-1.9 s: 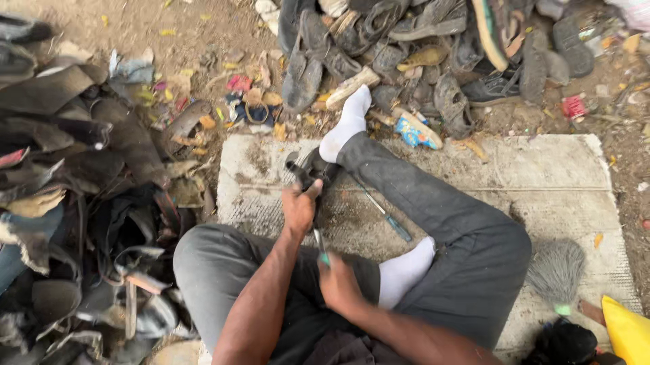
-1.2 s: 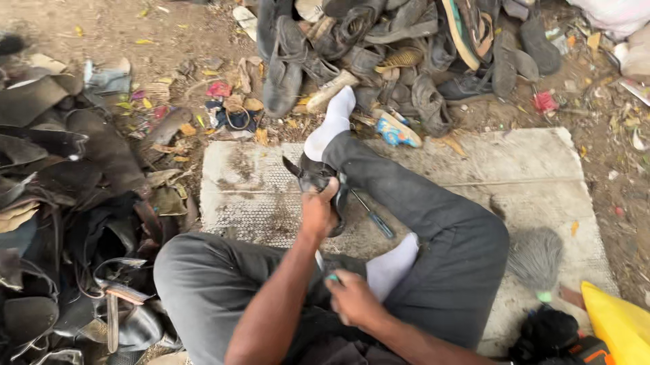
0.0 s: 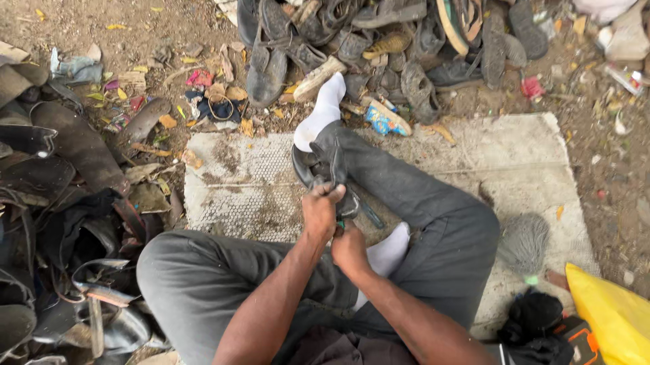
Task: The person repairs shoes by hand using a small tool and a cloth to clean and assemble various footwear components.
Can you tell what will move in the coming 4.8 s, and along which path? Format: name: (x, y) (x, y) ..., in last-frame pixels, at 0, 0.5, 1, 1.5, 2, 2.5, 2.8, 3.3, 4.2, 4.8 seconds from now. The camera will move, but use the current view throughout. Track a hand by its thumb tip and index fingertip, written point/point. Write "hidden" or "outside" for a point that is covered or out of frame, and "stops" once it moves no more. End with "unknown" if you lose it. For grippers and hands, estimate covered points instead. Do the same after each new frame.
knife with teal handle: (339, 223) (332, 222) (337, 209) (309, 178) (305, 199) (304, 209) (310, 240) (308, 233) (319, 196) (320, 206)
black sandal upper: (328, 172) (342, 173) (314, 184) (276, 176) (277, 171) (283, 171) (283, 179) (284, 184) (278, 163) (278, 164)
dark rubber sandal sole: (320, 182) (324, 180) (310, 183) (273, 191) (275, 187) (280, 192) (279, 203) (287, 202) (289, 179) (286, 173)
left hand: (343, 188)/(343, 189) (346, 192)/(346, 184) (326, 213)/(325, 208) (301, 176)/(296, 173) (295, 173)/(293, 175) (289, 173)/(289, 176) (286, 175)/(284, 179) (278, 218)/(271, 208) (305, 196)/(289, 186) (304, 192)/(285, 183)
right hand: (337, 231)/(338, 233) (327, 229)/(324, 229) (341, 218)/(343, 218) (308, 181)/(311, 178) (303, 203)/(307, 201) (303, 215)/(307, 215) (314, 247)/(312, 248) (311, 239)/(316, 240) (322, 204)/(324, 201) (318, 213)/(322, 216)

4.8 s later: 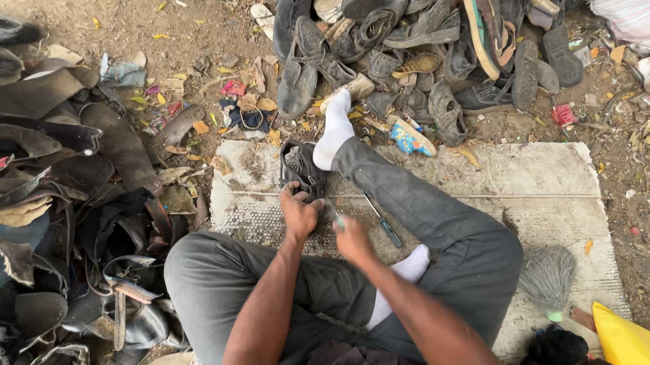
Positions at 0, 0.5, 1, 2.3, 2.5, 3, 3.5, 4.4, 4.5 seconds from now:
knife with teal handle: (337, 217) (334, 253) (332, 263) (300, 214) (316, 218) (352, 227) (350, 222) (341, 219) (344, 218)
black sandal upper: (300, 172) (308, 179) (304, 187) (271, 201) (265, 222) (282, 193) (285, 196) (115, 169) (92, 165)
dark rubber sandal sole: (308, 182) (317, 196) (318, 195) (311, 187) stops
left hand: (323, 202)/(305, 191) (321, 200)/(311, 189) (302, 196)/(302, 189) (280, 205)/(276, 222) (256, 209)/(256, 226) (319, 206)/(300, 187) (325, 241)/(309, 198) (236, 193)/(219, 195) (243, 190)/(221, 191)
right hand: (334, 224)/(338, 227) (330, 258)/(334, 255) (331, 272)/(333, 271) (313, 229)/(300, 218) (336, 273)/(334, 273) (356, 236)/(355, 223) (356, 236)/(353, 221) (341, 235)/(345, 236) (344, 234)/(348, 238)

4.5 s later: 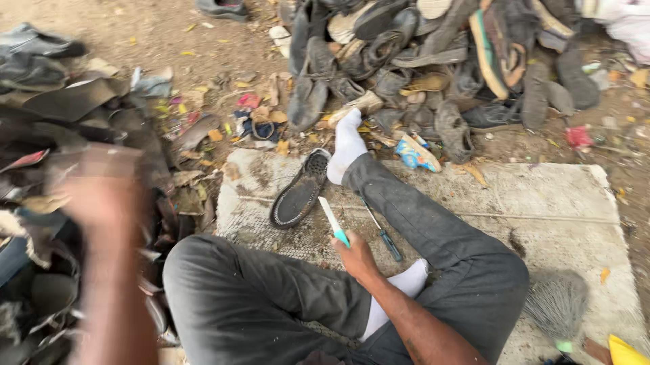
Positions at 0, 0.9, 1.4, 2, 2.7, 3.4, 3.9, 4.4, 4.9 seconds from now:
knife with teal handle: (335, 225) (377, 201) (502, 106) (429, 102) (448, 101) (344, 195) (349, 194) (316, 189) (287, 192)
dark rubber sandal sole: (301, 190) (334, 181) hidden hidden hidden hidden hidden hidden hidden
brown perforated sandal sole: (509, 53) (509, 53) (509, 53) (509, 53) (451, 82) (329, 161) (271, 191) (280, 198) (283, 192)
tan strapped sandal upper: (515, 65) (515, 65) (515, 65) (515, 65) (455, 78) (325, 175) (278, 195) (286, 206) (284, 210)
green canvas slip-on shoe: (486, 55) (486, 55) (486, 55) (454, 60) (392, 127) stops
left hand: (239, 196)/(218, 196) (312, 225)/(306, 239) (299, 223)/(288, 195) (311, 237)/(287, 201) (311, 234)/(287, 199) (297, 183)/(288, 183) (273, 169)/(279, 153) (288, 170)/(292, 160) (289, 162)/(302, 162)
right hand: (334, 241)/(338, 245) (359, 215)/(364, 211) (489, 108)/(488, 103) (437, 115)/(443, 112) (431, 89)/(444, 97) (327, 207)/(340, 168) (323, 210)/(322, 201) (296, 202)/(301, 209) (293, 204)/(303, 191)

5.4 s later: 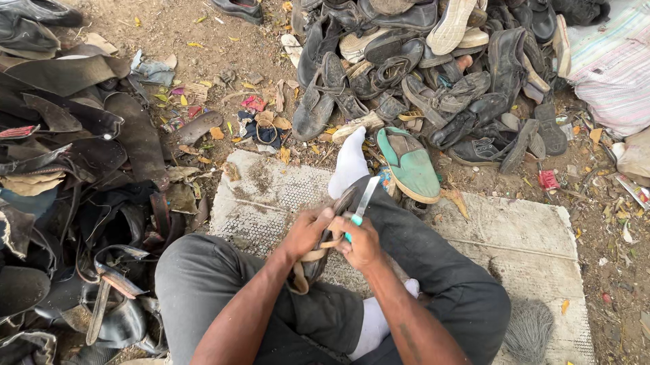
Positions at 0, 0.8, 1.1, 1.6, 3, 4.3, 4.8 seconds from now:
knife with teal handle: (361, 208) (359, 201) (359, 204) (380, 251) (379, 194) (359, 203) (369, 237)
brown perforated sandal sole: (320, 243) (327, 229) (328, 227) (274, 211) (355, 230) hidden hidden
tan strapped sandal upper: (310, 260) (311, 265) (312, 265) (327, 259) hidden hidden hidden
green canvas slip-on shoe: (408, 165) (408, 165) (408, 165) (408, 165) (408, 165) (310, 212) (310, 217)
left hand: (331, 211)/(339, 212) (325, 206)/(321, 208) (330, 210)/(323, 213) (257, 182)/(251, 179) (341, 205)/(344, 206) (295, 223)/(296, 190) (300, 229)/(293, 222)
right hand: (340, 221)/(339, 227) (328, 215)/(338, 214) (344, 209)/(348, 204) (362, 253)/(364, 246) (362, 203)/(365, 196) (345, 212)/(347, 206) (367, 249)/(364, 246)

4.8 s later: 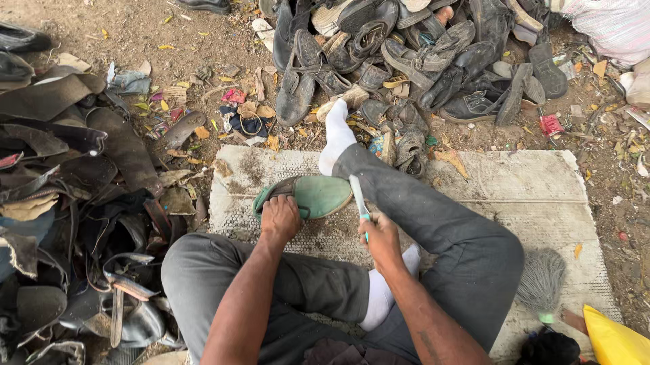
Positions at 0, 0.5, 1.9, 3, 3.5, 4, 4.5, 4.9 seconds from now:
knife with teal handle: (362, 207) (332, 217) (301, 198) (348, 235) (366, 231) (346, 255) (336, 238) (335, 231)
green canvas slip-on shoe: (305, 197) (296, 188) (301, 178) (308, 190) (336, 182) (338, 183) (339, 178) (343, 185)
left hand: (296, 209)/(289, 203) (302, 205)/(299, 206) (301, 193)/(296, 187) (280, 227)/(280, 222) (353, 207)/(345, 209) (354, 202)/(348, 207) (350, 189)/(350, 188) (332, 223)/(338, 208)
right hand: (361, 218)/(358, 216) (336, 228)/(340, 224) (307, 214)/(306, 215) (350, 255)/(345, 257) (371, 244)/(366, 245) (346, 272)/(348, 267) (329, 255)/(328, 260) (330, 235)/(328, 233)

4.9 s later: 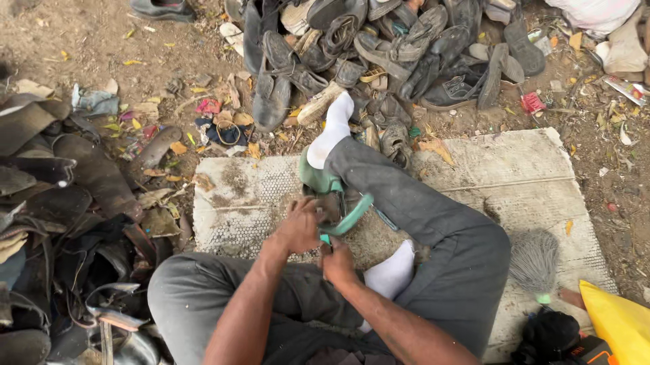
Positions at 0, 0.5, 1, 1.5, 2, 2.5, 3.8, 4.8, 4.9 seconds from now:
knife with teal handle: (325, 238) (328, 221) (313, 210) (312, 232) (325, 222) (313, 198) (323, 245) (354, 233) (338, 211)
green canvas slip-on shoe: (327, 193) (277, 219) (266, 224) (268, 220) (287, 208) (286, 208) (291, 209) (289, 206) (289, 204)
left hand: (320, 232)/(325, 215) (319, 236)/(322, 231) (304, 198)/(298, 196) (291, 193)/(289, 199) (320, 197)/(304, 192) (303, 200)/(301, 197) (289, 199)/(291, 202) (295, 230)/(284, 238) (295, 230)/(284, 239)
right hand: (320, 243)/(318, 241) (334, 242)/(331, 242) (314, 219)/(317, 218) (314, 239)/(314, 229) (326, 229)/(326, 219) (313, 201)/(316, 195) (329, 257)/(330, 252) (339, 242)/(353, 246) (318, 227)/(329, 229)

